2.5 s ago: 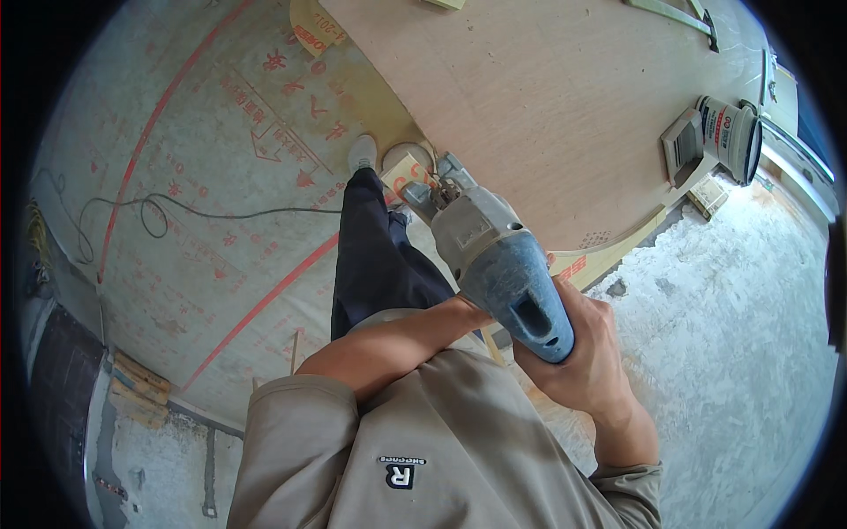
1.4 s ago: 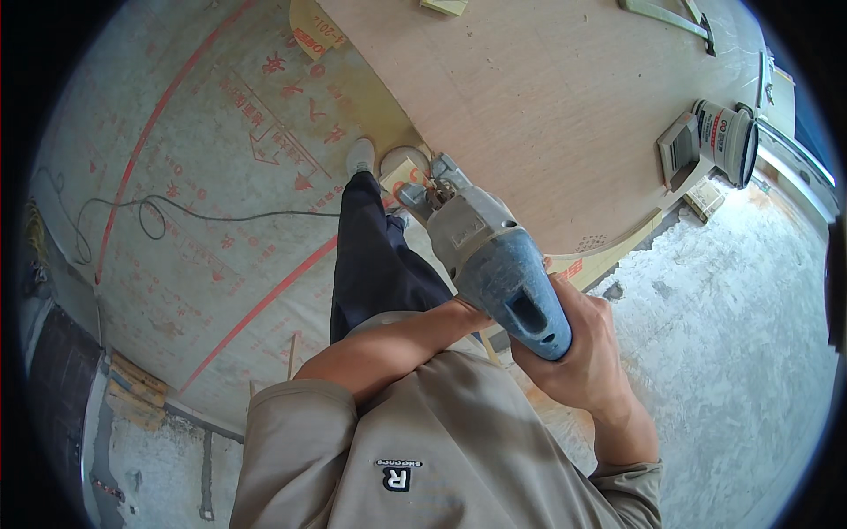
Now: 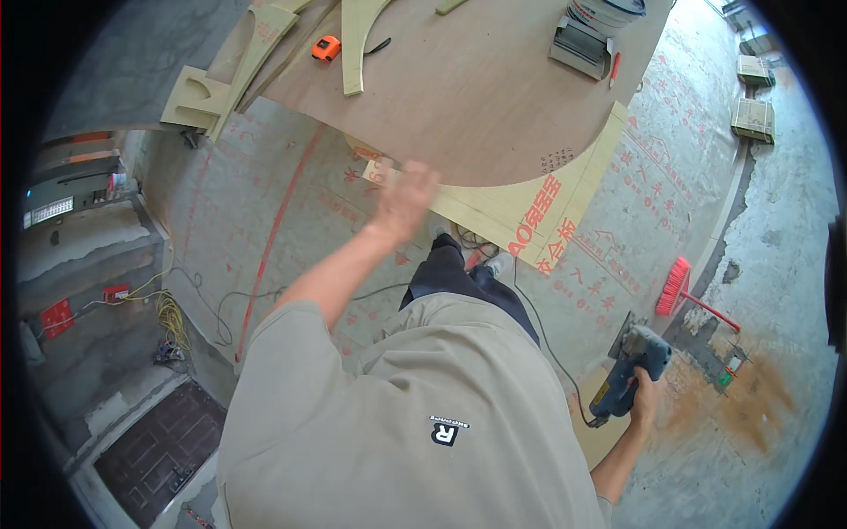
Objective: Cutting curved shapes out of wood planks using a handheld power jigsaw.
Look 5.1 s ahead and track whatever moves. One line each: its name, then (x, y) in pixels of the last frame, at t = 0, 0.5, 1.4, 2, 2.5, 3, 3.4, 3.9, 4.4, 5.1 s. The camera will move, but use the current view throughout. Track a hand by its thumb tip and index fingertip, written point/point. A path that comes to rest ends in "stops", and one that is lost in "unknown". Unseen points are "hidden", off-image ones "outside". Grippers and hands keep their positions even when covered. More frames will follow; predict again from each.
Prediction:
blue and grey power jigsaw: (630, 366) (587, 375) (584, 370) (557, 372) (541, 390) (584, 371) (629, 342) (637, 339) (669, 277) (389, 152)
curved plywood piece with red print: (523, 218) (530, 232) (268, 35) (267, 23) (267, 23) (267, 23) (267, 23) (267, 23) (267, 23) hidden
curved plywood piece printed 862: (360, 13) (360, 13) (360, 13) outside outside (377, 131) (422, 195) (453, 189) (492, 206) (505, 228)
left hand: (418, 196)/(430, 174) (451, 209)/(467, 195) (271, 85)/(246, 73) (375, 26)/(354, 10) (414, 6)/(393, 5) (405, 181)/(408, 161) (488, 219)/(498, 218) (405, 170)/(456, 140) (456, 207)/(472, 169) (538, 234)/(549, 215)
right hand: (644, 364)/(644, 363) (592, 371)/(592, 372) (587, 370)/(585, 372) (567, 376)/(562, 379) (549, 394)/(545, 396) (592, 370)/(590, 373) (636, 340)/(636, 340) (649, 340)/(651, 338) (684, 327)/(687, 316) (412, 171)/(411, 152)

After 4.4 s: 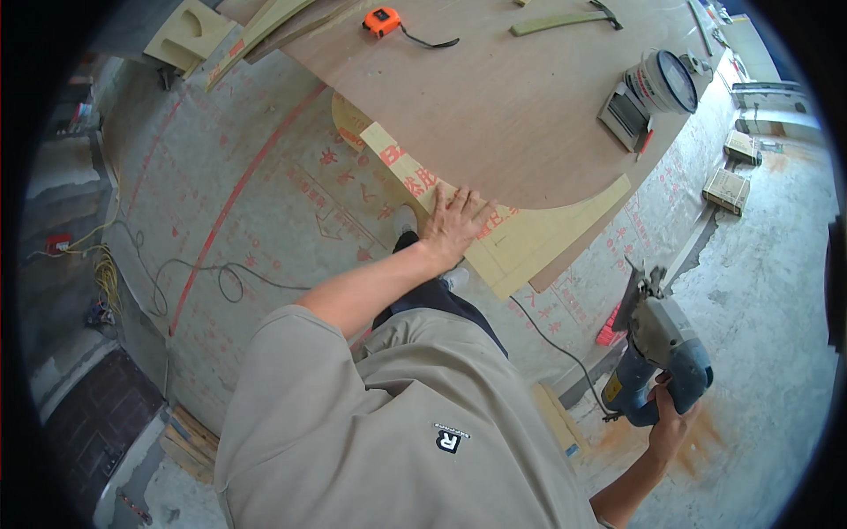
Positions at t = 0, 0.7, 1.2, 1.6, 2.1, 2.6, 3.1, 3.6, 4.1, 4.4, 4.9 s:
blue and grey power jigsaw: (658, 346) (453, 179) (433, 186) (434, 187) (429, 184) (421, 179) (420, 178) (414, 175) (420, 176) (413, 174) (409, 171)
curved plywood piece printed 862: (510, 245) (500, 258) (585, 246) (585, 247) (588, 245) (590, 244) (591, 242) (588, 241) stops
left hand: (466, 233)/(493, 201) (532, 273)/(546, 257) (545, 284)/(561, 275) (547, 283)/(562, 272) (539, 292)/(553, 280) (542, 293)/(555, 278) (533, 301)/(545, 287) (529, 301)/(541, 286) stops
right hand: (663, 385)/(665, 377) (490, 217)/(486, 193) (465, 215)/(459, 196) (464, 220)/(463, 203) (454, 215)/(454, 199) (445, 209)/(446, 193) (444, 209)/(444, 191) (440, 205)/(438, 188) (445, 206)/(444, 190) (439, 203)/(437, 186) (434, 201)/(432, 183)

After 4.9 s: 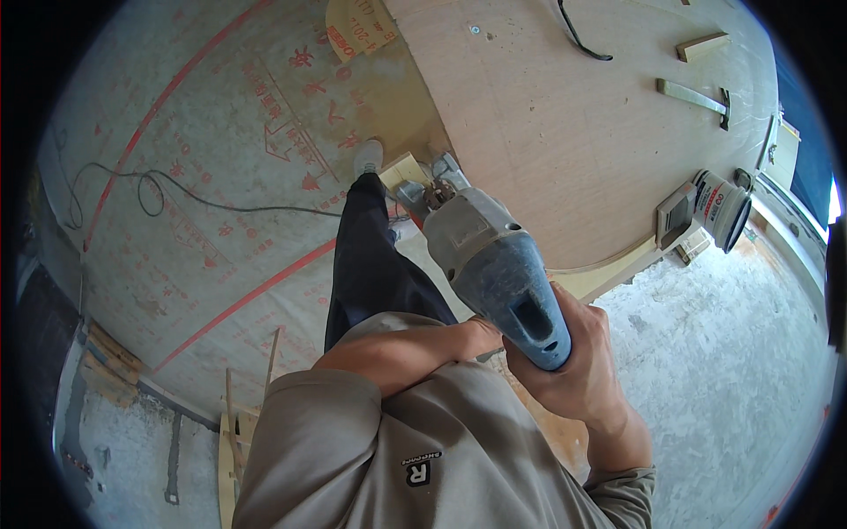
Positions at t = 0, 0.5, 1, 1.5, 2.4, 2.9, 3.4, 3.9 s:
blue and grey power jigsaw: (486, 259) (486, 262) (492, 267) (486, 263) (613, 346) (598, 400) (575, 422) (544, 420)
curved plywood piece printed 862: (572, 283) (567, 284) (569, 285) (570, 284) (482, 274) (520, 290) (521, 280) (538, 372)
left hand: (494, 318)/(508, 306) (494, 322)/(508, 310) (496, 323)/(511, 312) (496, 326)/(510, 315) (503, 327)/(521, 320) (381, 198)/(422, 159) (417, 232)/(446, 203) (481, 328)/(484, 336)
right hand: (515, 342)/(520, 314) (514, 347)/(522, 315) (522, 350)/(528, 322) (518, 347)/(523, 315) (589, 421)/(605, 392) (585, 443)/(601, 417) (563, 453)/(575, 434) (550, 434)/(555, 424)

